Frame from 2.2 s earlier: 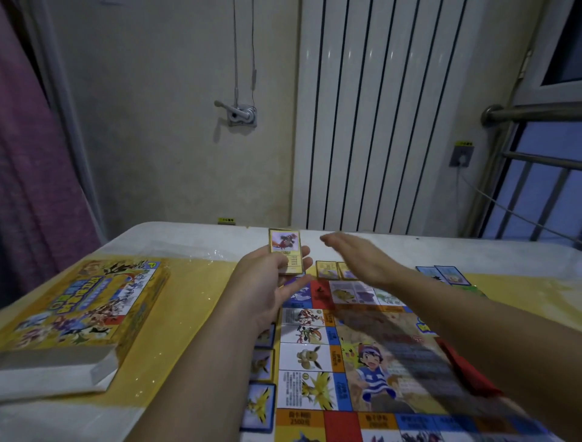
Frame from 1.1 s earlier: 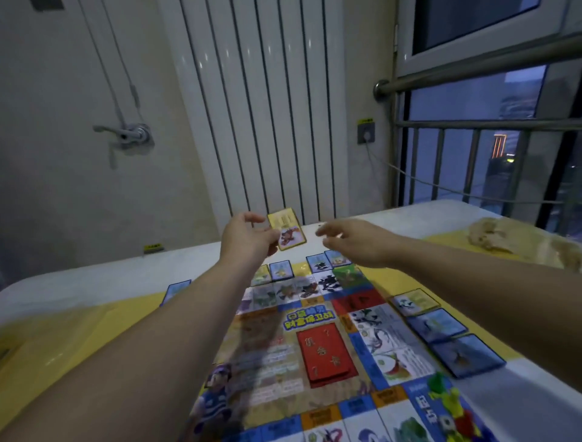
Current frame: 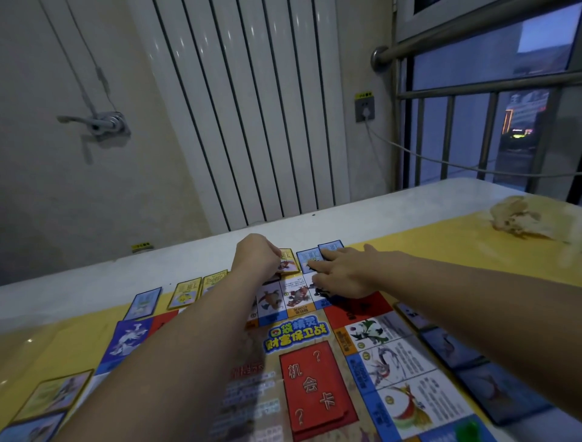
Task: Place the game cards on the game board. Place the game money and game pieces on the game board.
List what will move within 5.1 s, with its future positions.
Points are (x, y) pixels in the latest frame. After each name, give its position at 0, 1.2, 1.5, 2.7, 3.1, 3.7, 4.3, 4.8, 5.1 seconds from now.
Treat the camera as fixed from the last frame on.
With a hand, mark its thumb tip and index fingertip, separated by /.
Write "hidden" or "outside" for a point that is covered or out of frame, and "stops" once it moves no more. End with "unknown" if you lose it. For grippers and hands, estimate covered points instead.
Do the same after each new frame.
left hand: (269, 254)/(278, 251) (319, 263)/(325, 249) (318, 273)/(323, 257) (302, 266)/(305, 252) (309, 279)/(302, 259) (307, 272)/(305, 255) (302, 262)/(304, 244) (297, 270)/(294, 263) (288, 245)/(288, 226)
right hand: (311, 274)/(307, 255) (329, 248)/(341, 235) (332, 253)/(339, 245) (317, 254)/(312, 247) (318, 274)/(317, 259) (311, 278)/(315, 259) (315, 270)/(313, 253) (314, 275)/(312, 256) (322, 233)/(315, 214)

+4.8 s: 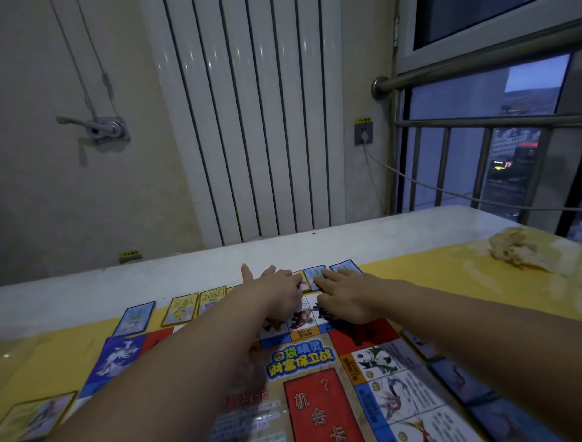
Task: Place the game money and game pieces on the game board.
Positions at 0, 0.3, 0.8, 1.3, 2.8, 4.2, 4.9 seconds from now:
left hand: (299, 290)/(295, 282) (295, 265)/(294, 245) unknown
right hand: (316, 296)/(314, 276) (332, 254)/(323, 234) unknown

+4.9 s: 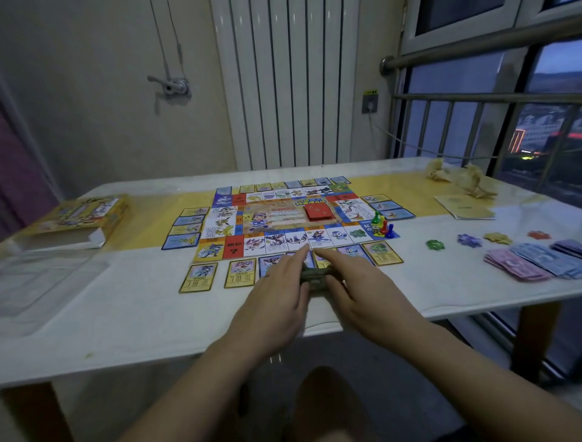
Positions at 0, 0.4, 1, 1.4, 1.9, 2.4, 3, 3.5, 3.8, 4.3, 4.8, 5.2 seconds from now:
stack of green play money: (316, 278) (313, 274) (282, 265) (227, 255) (286, 220) (320, 179) (324, 173) (235, 162) (205, 162) (203, 161) (172, 164) (76, 204)
green play banknote: hidden hidden hidden hidden hidden hidden hidden (275, 164) (279, 167) (285, 178) stops
left hand: (313, 273)/(311, 231) (304, 268)/(314, 235) (290, 258)/(301, 244) (242, 243)/(252, 235) (315, 231)/(315, 232) (327, 179)/(340, 174) (336, 172)/(339, 173) (247, 159)/(248, 163) (213, 160)/(216, 154) (210, 157)/(215, 155) (186, 164)/(190, 160) (91, 195)/(101, 200)
right hand: (321, 268)/(308, 236) (319, 268)/(305, 246) (294, 255)/(302, 265) (302, 285)/(301, 281) (298, 218)/(303, 210) (402, 181)/(395, 179) (401, 180)/(397, 181) (279, 159)/(285, 154) (284, 165)/(283, 165) (291, 173)/(292, 173) (179, 156)/(189, 163) (162, 193)/(169, 200)

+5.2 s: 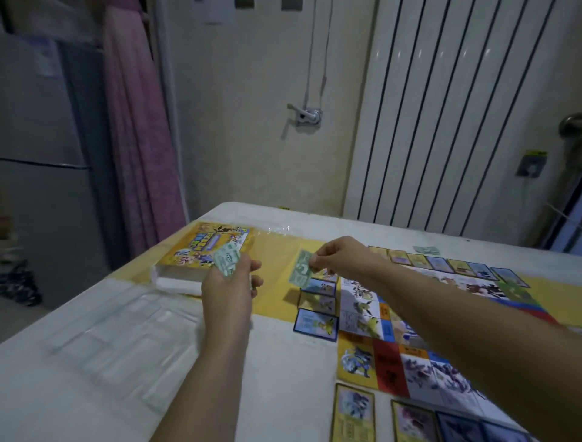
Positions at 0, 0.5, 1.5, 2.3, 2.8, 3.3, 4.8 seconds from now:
stack of green play money: (227, 258) (230, 262) outside outside outside outside outside
green play banknote: (302, 268) (279, 291) (400, 369) hidden hidden hidden hidden
left hand: (244, 251)/(251, 257) (237, 262)/(242, 249) outside outside outside outside outside
right hand: (308, 258)/(311, 266) (288, 270)/(293, 261) outside outside outside outside outside

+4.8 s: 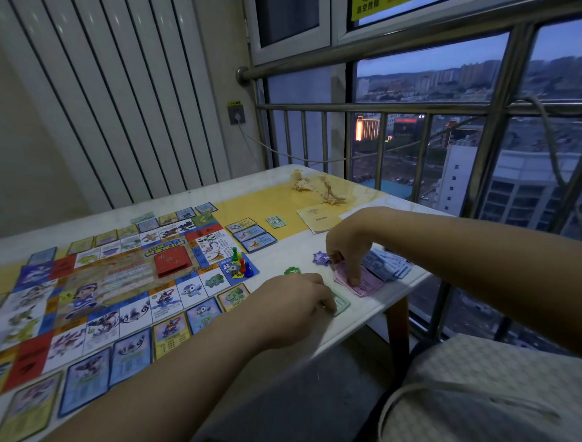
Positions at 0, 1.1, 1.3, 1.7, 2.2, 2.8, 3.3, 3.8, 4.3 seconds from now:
stack of pink play money: (358, 280) (360, 277) (361, 278) (364, 277) (350, 228) (315, 256) (280, 284) (273, 279) (257, 273)
pink play banknote: hidden hidden hidden hidden (367, 277) (367, 277) (360, 277) (359, 272) (345, 262)
left hand: (314, 299)/(342, 298) (325, 272)/(336, 271) (341, 273)/(326, 266) (347, 280)/(330, 281) (340, 237)/(344, 239) (332, 264)/(342, 250) (297, 271)/(304, 244) (291, 267)/(299, 242) (272, 249)/(282, 250)
right hand: (347, 285)/(340, 267) (347, 286)/(339, 267) (343, 283)/(339, 266) (347, 283)/(337, 269) (331, 235)/(334, 220) (296, 251)/(292, 240) (368, 286)/(338, 266) (367, 283)/(350, 268) (337, 262)/(329, 260)

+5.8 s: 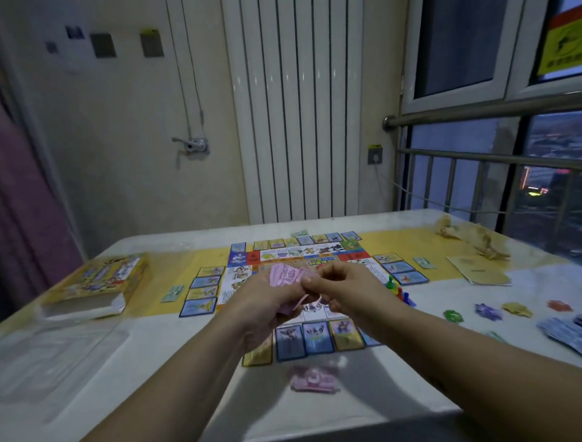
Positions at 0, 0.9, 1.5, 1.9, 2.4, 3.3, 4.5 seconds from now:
stack of pink play money: (287, 283) (338, 241) (295, 237) (231, 230) (214, 236) (124, 289) (323, 274)
pink play banknote: hidden hidden hidden (281, 228) (294, 232) stops
pink play banknote: hidden hidden hidden hidden hidden (168, 266) (178, 286)
left hand: (312, 283)/(316, 275) (341, 239)/(351, 235) (311, 234)/(313, 227) (246, 226)/(244, 219) (216, 227)/(222, 222) (135, 277)/(132, 267) (331, 266)/(338, 253)
right hand: (300, 278)/(307, 284) (420, 249)/(423, 246) (303, 227)/(311, 235) (282, 221)/(290, 222) (295, 219)/(305, 219) (177, 257)/(182, 262) (319, 286)/(315, 253)

